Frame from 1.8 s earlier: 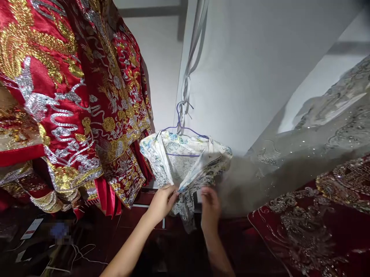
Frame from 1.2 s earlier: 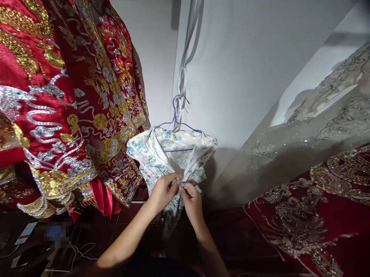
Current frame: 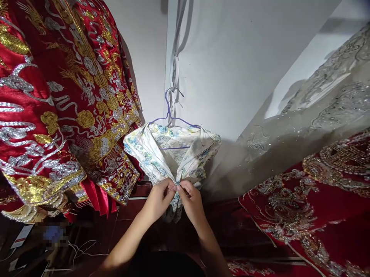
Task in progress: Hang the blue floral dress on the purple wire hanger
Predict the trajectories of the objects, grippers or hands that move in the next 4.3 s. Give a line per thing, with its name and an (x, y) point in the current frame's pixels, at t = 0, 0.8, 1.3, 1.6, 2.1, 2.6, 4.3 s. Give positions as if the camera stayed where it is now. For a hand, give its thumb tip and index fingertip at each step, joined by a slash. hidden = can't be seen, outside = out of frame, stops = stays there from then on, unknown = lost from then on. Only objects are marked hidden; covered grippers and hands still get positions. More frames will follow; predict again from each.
blue floral dress: (172, 162) (176, 166) (168, 160) (164, 157) (178, 164) (185, 173) (174, 230)
purple wire hanger: (171, 125) (171, 125) (171, 125) (171, 125) (182, 133) (187, 136) (172, 131)
left hand: (177, 188)/(175, 195) (172, 135)/(170, 139) (172, 142)/(172, 146) (167, 148)/(167, 152) (157, 133)/(151, 139) (158, 128)/(154, 130) (165, 196)/(176, 193)
right hand: (178, 187)/(179, 191) (182, 190)/(184, 195) (180, 152)/(181, 140) (172, 133)/(170, 140) (241, 147)/(232, 155) (223, 166)/(222, 164) (166, 222)/(168, 219)

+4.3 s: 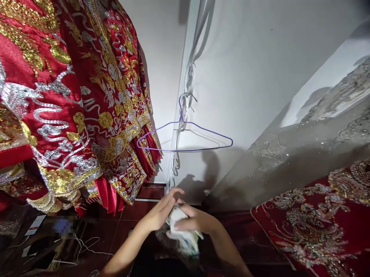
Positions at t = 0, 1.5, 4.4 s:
blue floral dress: (183, 235) (174, 174) (161, 252)
left hand: (175, 199)/(185, 197) (147, 159)/(147, 162) (159, 228)/(157, 241)
right hand: (175, 225)/(176, 223) (203, 157)/(205, 163) (159, 229)/(162, 237)

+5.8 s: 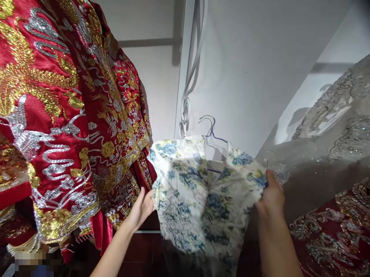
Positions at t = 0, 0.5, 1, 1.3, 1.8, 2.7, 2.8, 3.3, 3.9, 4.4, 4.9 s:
blue floral dress: (205, 199) (180, 203) (166, 194) (166, 195) (194, 184) (195, 206) (191, 204) (184, 192) (203, 250) (184, 251) (177, 208)
purple wire hanger: (213, 146) (188, 158) (192, 155) (192, 155) (192, 155) (192, 155) (192, 155) (192, 155) (192, 155) (192, 155) (200, 164)
left hand: (149, 188)/(164, 191) (143, 213)/(143, 206) (155, 219)/(155, 213) (146, 216)/(135, 208) (189, 215)/(190, 214) (200, 173)/(200, 169) (196, 163)/(195, 164) (144, 184)/(144, 185) (192, 208)/(195, 207) (172, 231)/(175, 225) (154, 172)/(157, 171)
right hand: (265, 172)/(258, 169) (243, 192)/(247, 187) (182, 199)/(182, 208) (183, 208)/(187, 218) (191, 218)/(189, 229) (204, 173)/(198, 180) (199, 174)/(195, 181) (187, 209)/(186, 220) (189, 229)/(187, 225) (191, 180)/(185, 178) (196, 185)/(196, 186)

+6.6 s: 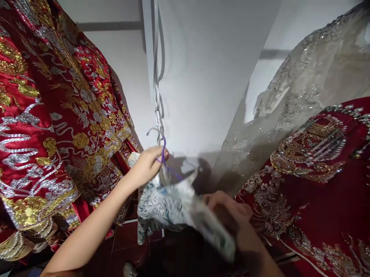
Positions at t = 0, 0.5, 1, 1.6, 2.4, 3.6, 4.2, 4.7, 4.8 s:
blue floral dress: (173, 204) (125, 225) (161, 180) (145, 176) (166, 173) (146, 165) (174, 193) (172, 196) (167, 196)
purple wire hanger: (166, 163) (127, 174) (155, 127) (149, 141) stops
left hand: (167, 153)/(168, 160) (155, 154)/(161, 157) unknown

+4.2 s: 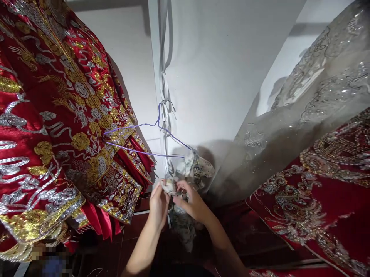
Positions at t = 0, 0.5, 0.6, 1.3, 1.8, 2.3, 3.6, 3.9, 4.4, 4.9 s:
blue floral dress: (185, 196) (185, 201) (179, 201) (166, 182) (165, 184) (166, 191) (175, 177) (179, 170) (163, 256) (187, 187)
purple wire hanger: (155, 140) (155, 140) (155, 140) (155, 140) (171, 142) (170, 144) (158, 132) (150, 128) hidden (201, 127)
left hand: (165, 182)/(167, 184) (183, 213)/(181, 205) (179, 213)/(176, 210) (140, 169)/(133, 176) (132, 167)/(132, 167) (135, 154)/(139, 146) (137, 142)/(141, 142) (145, 132)/(142, 132) (190, 164)/(195, 174) (130, 164)/(147, 167)
right hand: (174, 199)/(174, 189) (185, 167)/(179, 162) (185, 158)/(181, 149) (192, 155)/(201, 163) (189, 157)/(197, 163) (189, 160)/(198, 166) (223, 138)/(207, 147) (220, 133)/(204, 134) (194, 162)/(189, 150) (232, 131)/(228, 134)

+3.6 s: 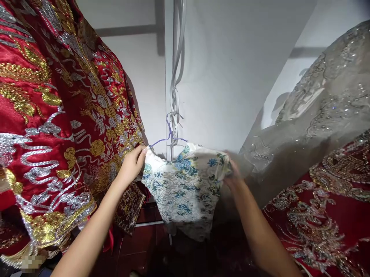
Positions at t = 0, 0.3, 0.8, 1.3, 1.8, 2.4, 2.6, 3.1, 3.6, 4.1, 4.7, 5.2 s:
blue floral dress: (184, 187) (188, 180) (175, 270) (196, 198) (178, 191) (163, 187) (175, 183) (192, 191) (180, 191) (174, 176) (201, 235) (180, 233)
purple wire hanger: (172, 142) (166, 138) (212, 211) (214, 140) (184, 150) stops
left hand: (148, 151)/(150, 150) (155, 141)/(152, 140) (203, 174)/(206, 185) (141, 172)/(156, 175) (151, 191)/(150, 187) (153, 203)/(144, 192) (178, 209)/(181, 206) (182, 204)/(184, 205) (182, 154)/(183, 154) (135, 171)/(138, 174) (192, 201)/(194, 203) (177, 208)/(180, 199)
right hand: (231, 149)/(214, 158) (229, 145)/(213, 145) (203, 172)/(197, 160) (239, 144)/(235, 146) (235, 175)/(235, 173) (178, 197)/(176, 207) (180, 202)/(178, 214) (189, 149)/(186, 160) (184, 154)/(178, 161) (177, 188)/(175, 197) (192, 217)/(189, 210) (185, 213)/(179, 219)

